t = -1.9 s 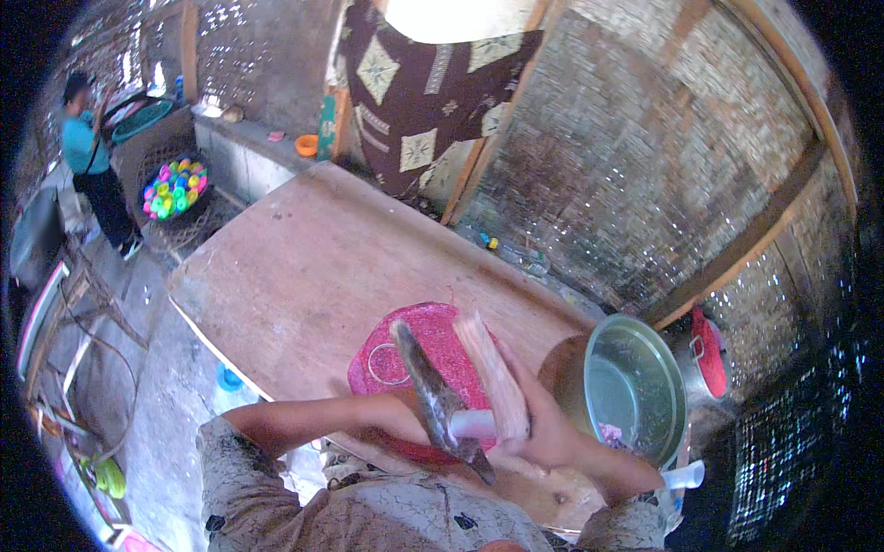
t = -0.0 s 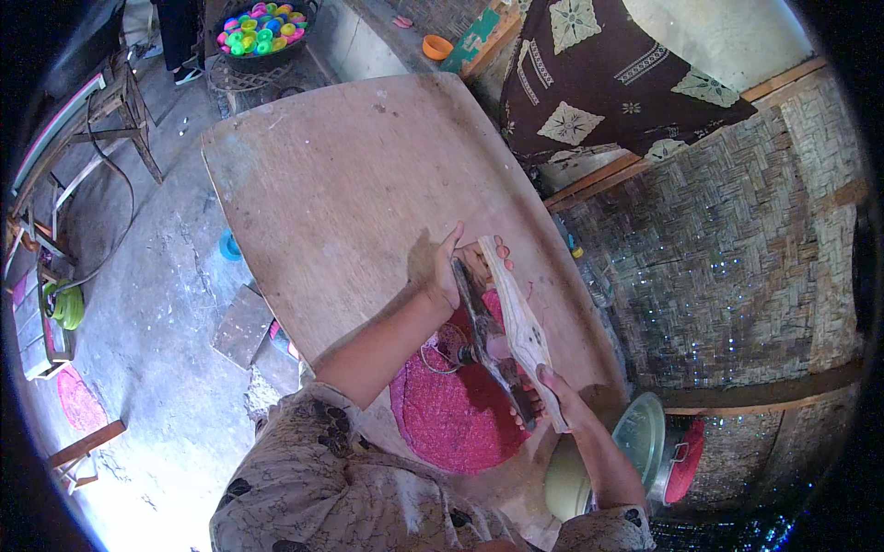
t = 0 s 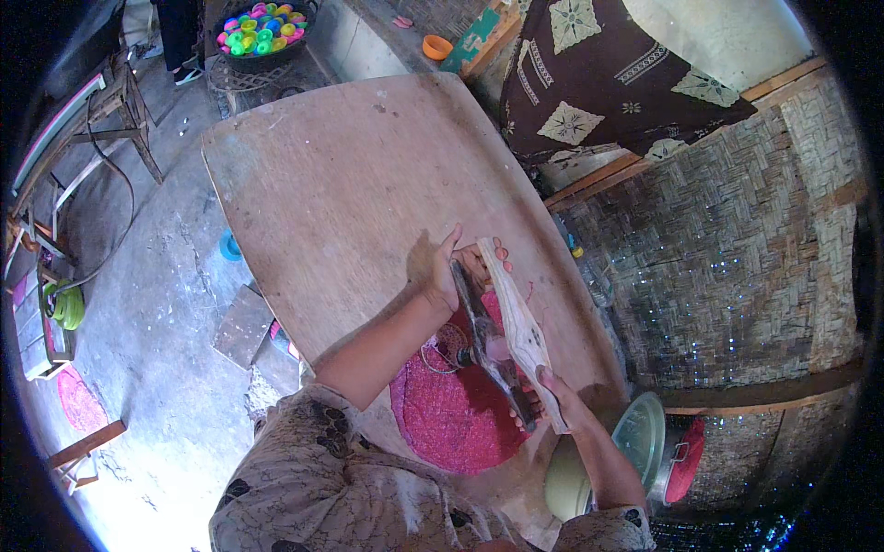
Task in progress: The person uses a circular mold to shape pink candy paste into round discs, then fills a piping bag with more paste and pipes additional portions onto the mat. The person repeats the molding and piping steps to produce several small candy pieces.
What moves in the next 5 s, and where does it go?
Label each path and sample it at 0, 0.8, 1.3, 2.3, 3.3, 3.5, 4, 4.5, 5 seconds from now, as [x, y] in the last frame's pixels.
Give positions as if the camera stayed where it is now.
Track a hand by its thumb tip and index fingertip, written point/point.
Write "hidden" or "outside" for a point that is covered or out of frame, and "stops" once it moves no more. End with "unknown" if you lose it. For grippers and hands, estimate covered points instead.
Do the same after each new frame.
dark wooden press handle with green-and-white tube: [490, 345] [476, 338] [473, 340] [329, 383] hidden hidden hidden [511, 431] [470, 384]
pale wooden plunger with white piston: [525, 337] [511, 330] [503, 319] [360, 429] [468, 476] [452, 478] [462, 458] [554, 439] [506, 375]
thin circular ring mold: [443, 349] [443, 349] [443, 349] [448, 386] hidden hidden hidden hidden [442, 393]
left hand: [459, 220]/[493, 243] [449, 209]/[485, 231] [441, 203]/[459, 219] [151, 213]/[260, 403] [588, 422]/[561, 477] [581, 488]/[546, 530] [588, 482]/[555, 523] [632, 306]/[640, 390] [456, 246]/[476, 274]
right hand: [544, 367]/[515, 383] [530, 360]/[503, 388] [528, 335]/[476, 329] [437, 412]/[478, 359] [450, 488]/[438, 436] [430, 463]/[432, 425] [438, 434]/[436, 404] [520, 468]/[483, 457] [534, 395]/[488, 417]

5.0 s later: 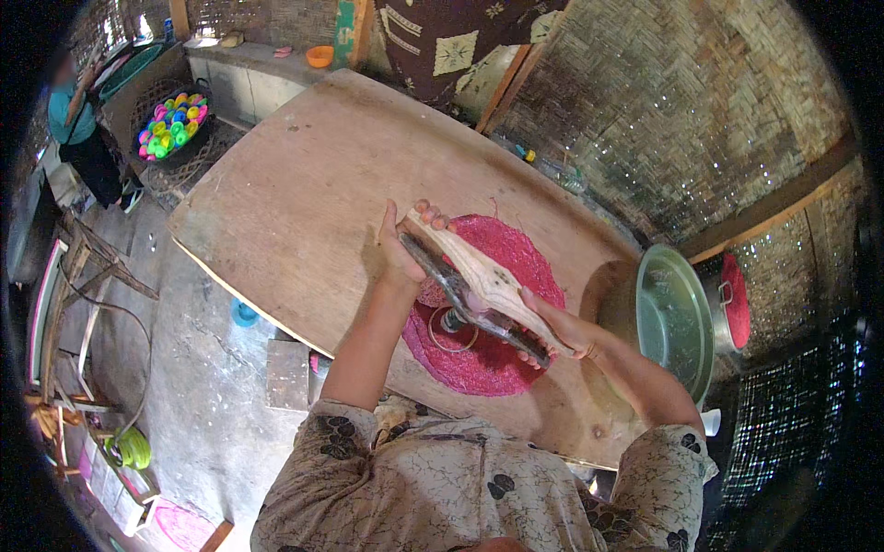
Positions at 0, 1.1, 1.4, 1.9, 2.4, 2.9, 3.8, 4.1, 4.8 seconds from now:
dark wooden press handle with green-and-white tube: [466, 306] [461, 327] [465, 306] [467, 310] [439, 292] [314, 330] [335, 314] [336, 300] [348, 304]
pale wooden plunger with white piston: [493, 283] [483, 309] [485, 290] [488, 296] [450, 266] [354, 309] [376, 310] [385, 307] [388, 309]
thin circular ring mold: [453, 328] [453, 328] [453, 328] [453, 328] [451, 328] [452, 327] [450, 328] [451, 329] [486, 359]
left hand: [393, 198]/[419, 210] [388, 230]/[415, 241] [389, 210]/[416, 223] [399, 205]/[419, 223] [324, 196]/[349, 218] [168, 250]/[267, 302] [238, 214]/[312, 275] [257, 205]/[331, 273] [278, 205]/[350, 248]
right hand: [528, 289]/[504, 333] [516, 319]/[510, 359] [516, 300]/[513, 339] [530, 298]/[497, 334] [465, 335]/[456, 326] [473, 330]/[460, 313] [473, 347]/[465, 340] [447, 358]/[463, 301] [487, 388]/[498, 331]

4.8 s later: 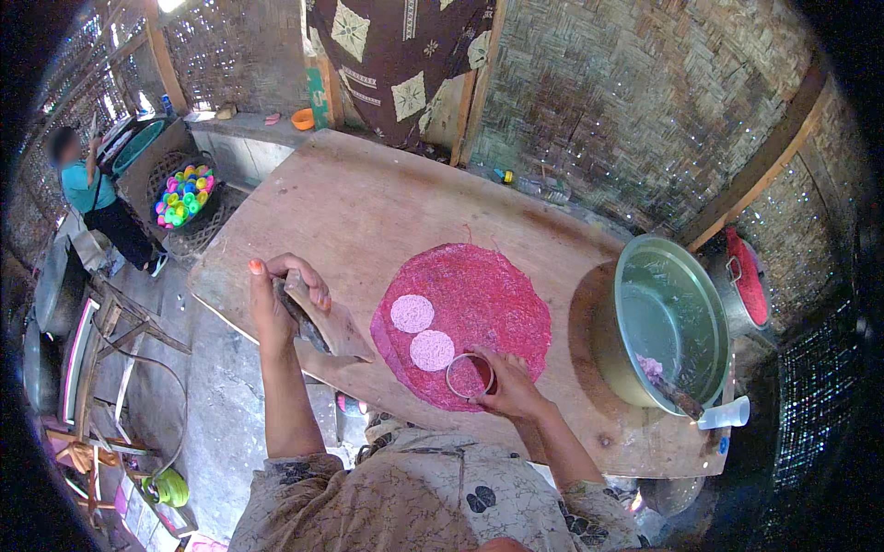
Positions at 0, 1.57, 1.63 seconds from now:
dark wooden press handle with green-and-white tube: [304, 326] [545, 372] [556, 378]
pale wooden plunger with white piston: [337, 328] [506, 532] [521, 530]
thin circular ring mold: [470, 375] [493, 421] [493, 421]
left hand: [243, 257]/[305, 283] [496, 430]/[527, 417] [521, 423]/[550, 408]
right hand: [475, 403]/[479, 348] [524, 448]/[514, 394] [564, 426]/[564, 383]

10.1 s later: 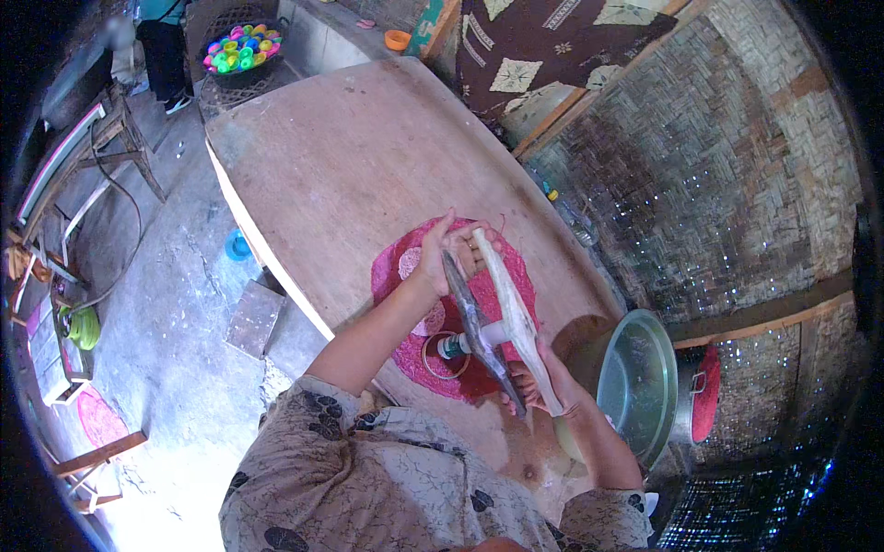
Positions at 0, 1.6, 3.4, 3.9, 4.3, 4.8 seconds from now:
dark wooden press handle with green-and-white tube: [477, 335] [476, 342] [331, 329] [517, 327] [495, 341] [506, 349]
pale wooden plunger with white piston: [518, 323] [504, 334] [400, 380] [546, 331] [520, 337] [531, 345]
thin circular ring mold: [446, 355] [446, 355] [490, 359] stops
left hand: [448, 207]/[489, 226] [434, 231]/[472, 249] [254, 241]/[335, 360] [488, 168]/[535, 217] [460, 226]/[488, 250] [475, 247]/[498, 267]
right hand: [547, 335]/[498, 376] [526, 356]/[509, 391] [483, 388]/[506, 336] [571, 356]/[517, 369] [543, 352]/[517, 386] [552, 361]/[540, 401]

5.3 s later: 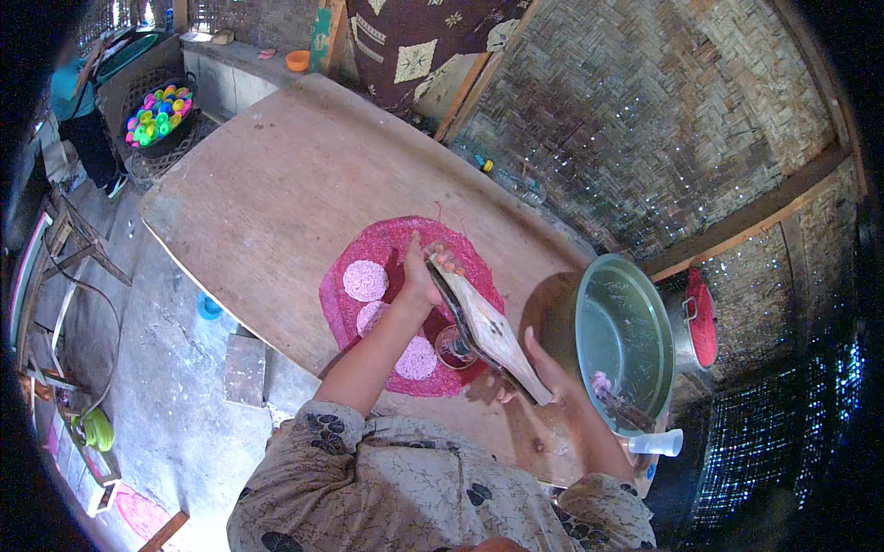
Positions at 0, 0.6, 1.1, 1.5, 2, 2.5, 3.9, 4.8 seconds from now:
dark wooden press handle with green-and-white tube: [467, 339] [455, 307] [466, 382] [401, 394] [511, 368] [427, 302] [420, 267] [455, 316]
pale wooden plunger with white piston: [489, 328] [481, 298] [499, 361] [443, 375] [548, 392] [648, 398] [510, 345] [526, 374]
left hand: [412, 230]/[434, 249] [383, 190]/[403, 215] [352, 271]/[437, 263] [444, 416]/[452, 374] [512, 421]/[520, 399] [438, 342]/[454, 308] [448, 244]/[454, 262] [486, 294]/[486, 301]
right hand: [531, 328]/[489, 358] [493, 347]/[489, 333] [556, 369]/[544, 386] [516, 385]/[501, 384] [533, 429]/[526, 379] [716, 331]/[718, 325] [569, 404]/[572, 391] [564, 421]/[589, 403]

